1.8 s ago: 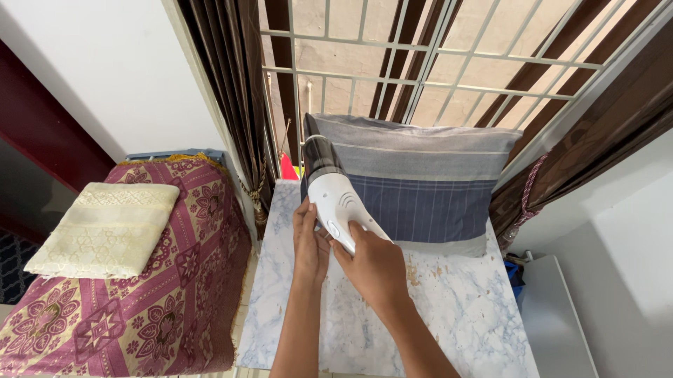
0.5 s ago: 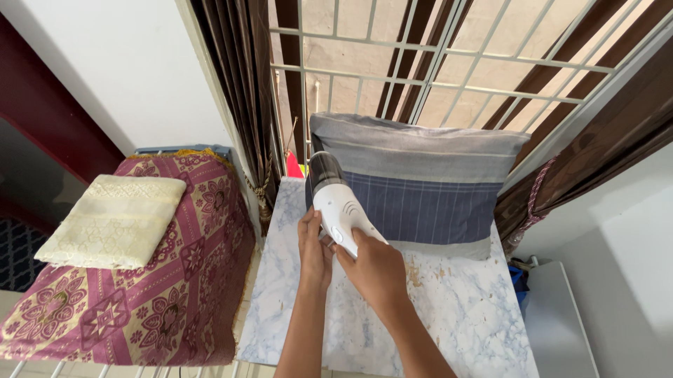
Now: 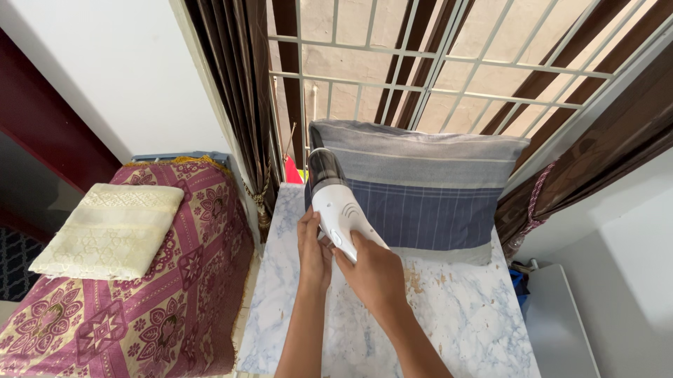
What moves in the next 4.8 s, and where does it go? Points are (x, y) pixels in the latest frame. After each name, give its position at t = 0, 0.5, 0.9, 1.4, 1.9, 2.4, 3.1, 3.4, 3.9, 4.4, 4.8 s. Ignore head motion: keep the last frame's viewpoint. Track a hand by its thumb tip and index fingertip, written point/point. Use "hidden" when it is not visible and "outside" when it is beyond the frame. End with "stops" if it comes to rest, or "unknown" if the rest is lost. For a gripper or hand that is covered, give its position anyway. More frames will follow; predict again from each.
white handheld vacuum cleaner: (335, 203) (332, 231) (337, 227) (348, 198) (336, 206) (330, 232) (345, 208) (352, 208) (337, 215) (375, 212) (356, 214)
left hand: (314, 215)/(316, 207) (314, 244)/(316, 239) (320, 243)/(320, 237) (329, 211)/(328, 203) (317, 218)/(317, 208) (311, 245)/(314, 239) (326, 219)/(323, 212) (334, 219)/(330, 210) (320, 227)/(313, 219) (360, 224)/(351, 209) (343, 228)/(330, 214)
right hand: (336, 252)/(353, 240) (338, 279)/(352, 267) (343, 279)/(358, 268) (351, 252)/(369, 237) (338, 256)/(353, 245) (333, 279)/(347, 268) (349, 260)/(366, 243) (352, 259)/(371, 243) (340, 266)/(356, 250) (373, 265)/(386, 253) (358, 270)/(369, 255)

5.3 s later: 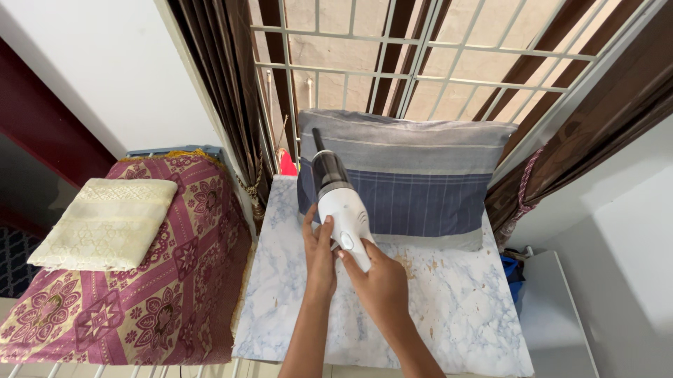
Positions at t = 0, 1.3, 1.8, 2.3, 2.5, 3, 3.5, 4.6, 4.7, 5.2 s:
white handheld vacuum cleaner: (341, 205) (331, 219) (385, 212) (357, 215) (341, 219) (356, 211) (381, 215) (377, 208) (383, 210) (349, 212)
left hand: (327, 218)/(316, 206) (321, 231)/(307, 222) (378, 223)/(359, 210) (347, 227)/(330, 215) (332, 231)/(316, 223) (346, 225)/(329, 213) (370, 227)/(353, 212) (367, 222)/(351, 207) (375, 221)/(358, 208) (338, 225)/(324, 213)
right hand: (341, 254)/(355, 242) (333, 267)/(343, 258) (386, 264)/(394, 259) (360, 268)/(365, 258) (345, 268)/(353, 260) (360, 263)/(367, 253) (380, 266)/(388, 258) (377, 259)/(384, 253) (384, 259)/(390, 256) (349, 265)/(357, 254)

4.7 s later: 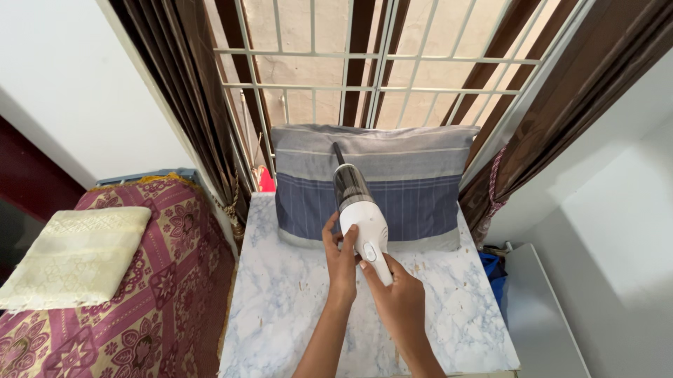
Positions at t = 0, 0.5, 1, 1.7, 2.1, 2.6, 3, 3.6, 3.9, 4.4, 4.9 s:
white handheld vacuum cleaner: (361, 215) (328, 220) (311, 235) (351, 221) (361, 223) (321, 234) (315, 240) (371, 219) (356, 219) (308, 232) (322, 216)
left hand: (354, 226)/(337, 215) (317, 233)/(304, 222) (299, 250)/(289, 242) (343, 235)/(326, 223) (352, 233)/(337, 222) (311, 244)/(297, 237) (306, 251)/(292, 247) (368, 227)/(346, 217) (355, 229)/(332, 217) (302, 242)/(286, 238) (316, 227)/(297, 222)
right hand: (363, 263)/(370, 260) (329, 271)/(337, 260) (313, 281)/(326, 271) (358, 270)/(366, 262) (363, 272)/(372, 263) (326, 285)/(336, 273) (319, 286)/(332, 275) (370, 270)/(379, 265) (359, 270)/(369, 263) (313, 277)/(325, 273) (326, 269)/(336, 256)

